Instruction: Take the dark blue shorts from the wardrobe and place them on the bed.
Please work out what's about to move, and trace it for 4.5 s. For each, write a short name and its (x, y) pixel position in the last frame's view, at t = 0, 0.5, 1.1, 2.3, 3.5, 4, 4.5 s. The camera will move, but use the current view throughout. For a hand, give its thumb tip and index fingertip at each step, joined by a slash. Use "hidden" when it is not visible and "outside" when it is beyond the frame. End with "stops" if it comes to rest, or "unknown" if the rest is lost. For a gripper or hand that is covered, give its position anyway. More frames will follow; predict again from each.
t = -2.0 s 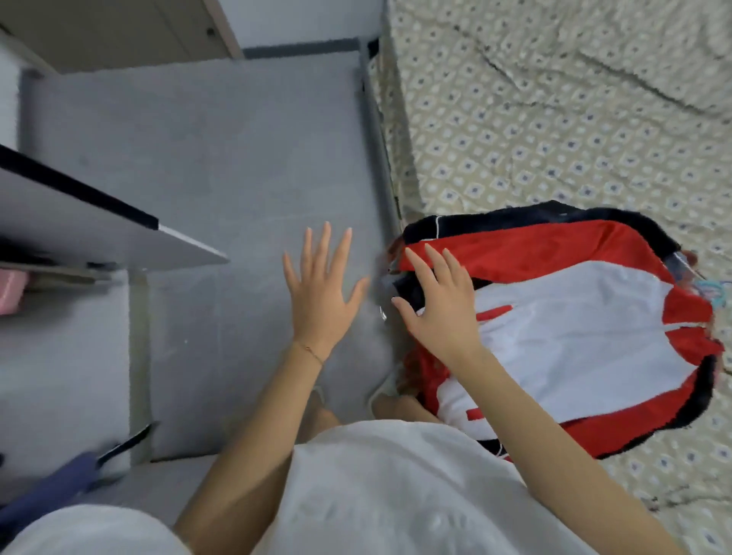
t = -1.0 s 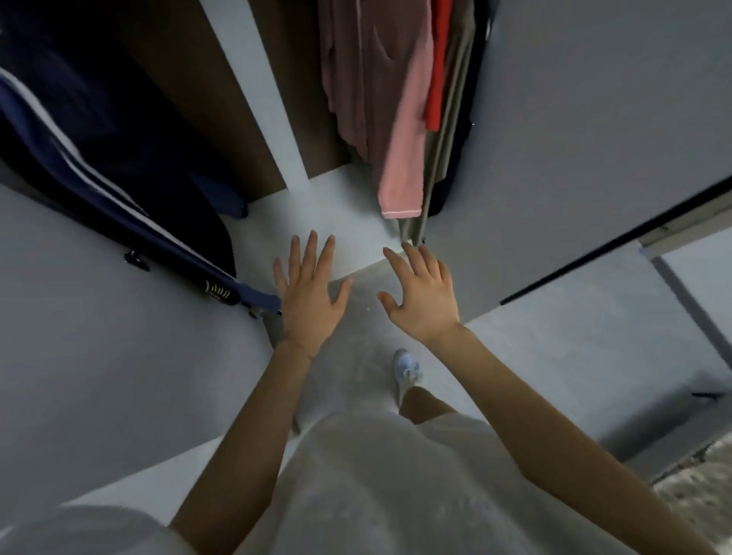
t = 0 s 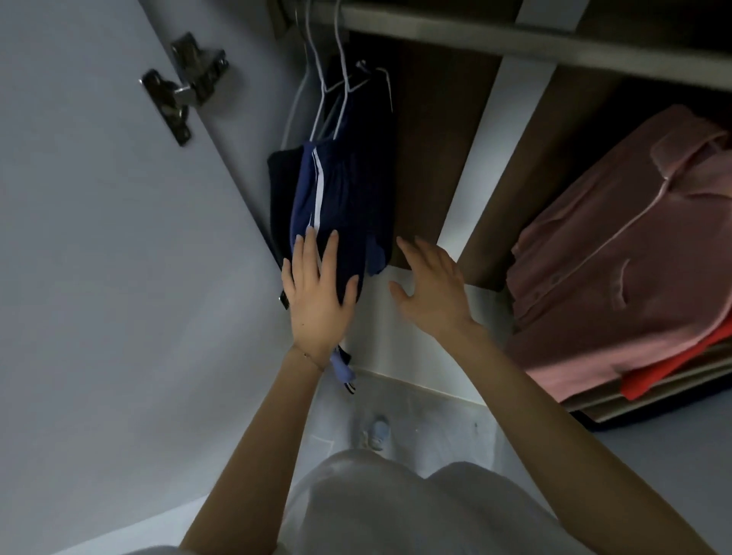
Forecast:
dark navy shorts with white stripes on a hanger: (343, 206) (358, 198) (367, 202) (433, 295) outside outside outside
left hand: (352, 273)/(331, 236) (343, 184)/(313, 151) (349, 160)/(341, 156) (436, 244)/(443, 237) outside outside outside
right hand: (392, 280)/(403, 236) (391, 234)/(406, 196) (420, 205)/(438, 172) (518, 244)/(525, 232) outside outside outside

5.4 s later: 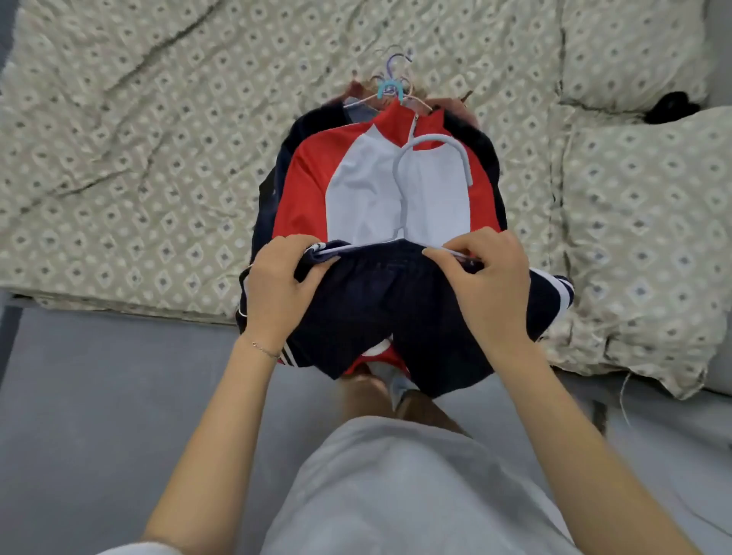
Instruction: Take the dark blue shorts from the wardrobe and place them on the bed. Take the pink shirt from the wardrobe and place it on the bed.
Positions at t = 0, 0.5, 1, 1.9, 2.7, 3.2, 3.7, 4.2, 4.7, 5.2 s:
dark navy shorts with white stripes on a hanger: (387, 303) (393, 251) (391, 229) (372, 230) stops
left hand: (328, 253)/(320, 247) (354, 150)/(354, 153) (363, 114)/(361, 108) (368, 182)/(347, 151) (219, 514)/(164, 515) outside outside outside outside outside
right hand: (431, 243)/(442, 259) (425, 143)/(433, 155) (421, 102)/(425, 111) (411, 188)/(426, 149) (257, 458)/(220, 411) outside outside outside unknown

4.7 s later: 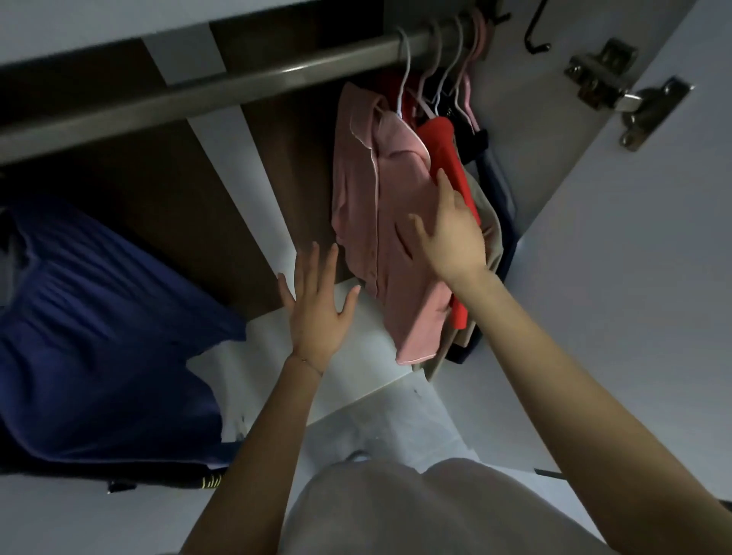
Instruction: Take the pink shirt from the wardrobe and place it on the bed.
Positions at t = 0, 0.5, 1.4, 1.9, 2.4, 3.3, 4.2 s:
pink button-up shirt on a hanger: (391, 217) (392, 227) (401, 240) (411, 346) (455, 462) outside outside
left hand: (356, 285)/(331, 250) (310, 260)/(292, 224) (334, 263)/(318, 227) (385, 267)/(386, 231) (471, 419)/(479, 411) outside unknown
right hand: (413, 213)/(442, 170) (406, 180)/(404, 174) (413, 193)/(407, 210) (459, 373)/(454, 368) outside outside unknown

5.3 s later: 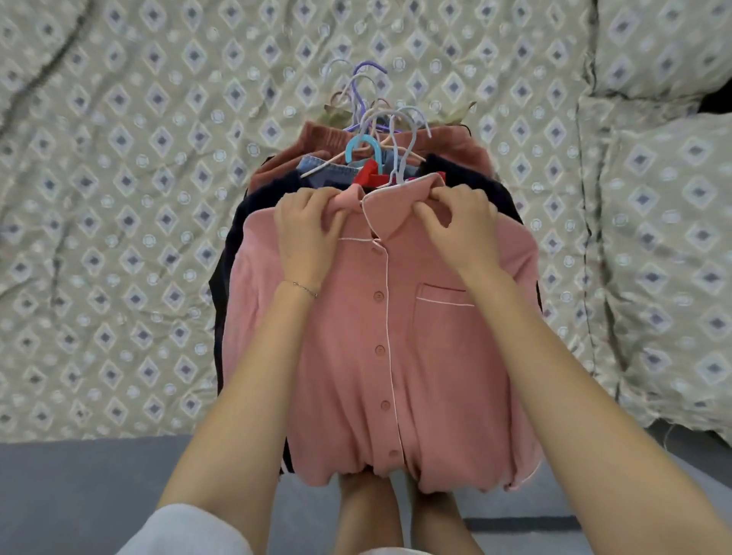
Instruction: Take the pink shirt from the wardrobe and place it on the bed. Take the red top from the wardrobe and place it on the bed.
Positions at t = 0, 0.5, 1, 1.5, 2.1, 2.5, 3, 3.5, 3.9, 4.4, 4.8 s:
pink button-up shirt on a hanger: (383, 332) (383, 195) stops
left hand: (341, 212)/(339, 196) (343, 309)/(317, 266) outside/(200, 539) outside outside outside outside outside outside outside outside
right hand: (418, 202)/(428, 198) (398, 313)/(415, 257) (329, 507)/(298, 439) outside outside outside outside outside outside outside outside

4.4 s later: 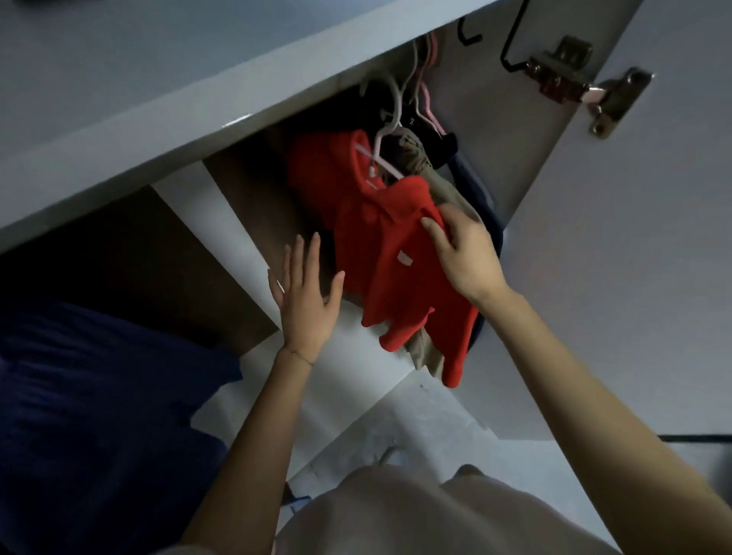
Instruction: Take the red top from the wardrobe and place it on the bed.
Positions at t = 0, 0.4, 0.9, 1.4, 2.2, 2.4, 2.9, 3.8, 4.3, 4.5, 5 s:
red polo top on a hanger: (389, 246) (426, 355) (526, 497) outside outside outside outside outside outside outside outside
left hand: (340, 270)/(314, 236) (402, 305)/(389, 270) (569, 475)/(560, 457) outside outside outside unknown
right hand: (425, 219)/(428, 231) (483, 354)/(486, 362) outside/(654, 539) outside outside unknown

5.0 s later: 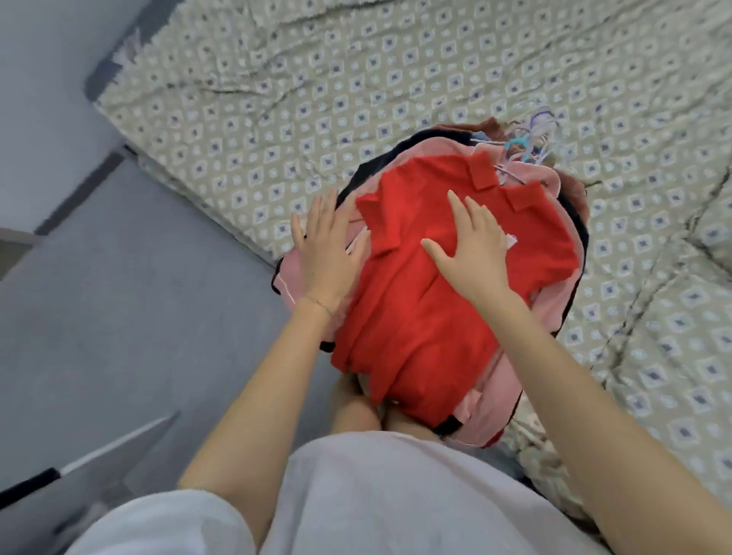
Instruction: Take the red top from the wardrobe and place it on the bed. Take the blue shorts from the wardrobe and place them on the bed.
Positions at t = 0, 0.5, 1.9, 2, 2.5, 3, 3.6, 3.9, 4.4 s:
left hand: (365, 229)/(350, 194) (125, 410)/(83, 390) outside outside outside unknown
right hand: (426, 239)/(454, 193) (174, 382)/(169, 316) outside outside outside outside outside outside outside

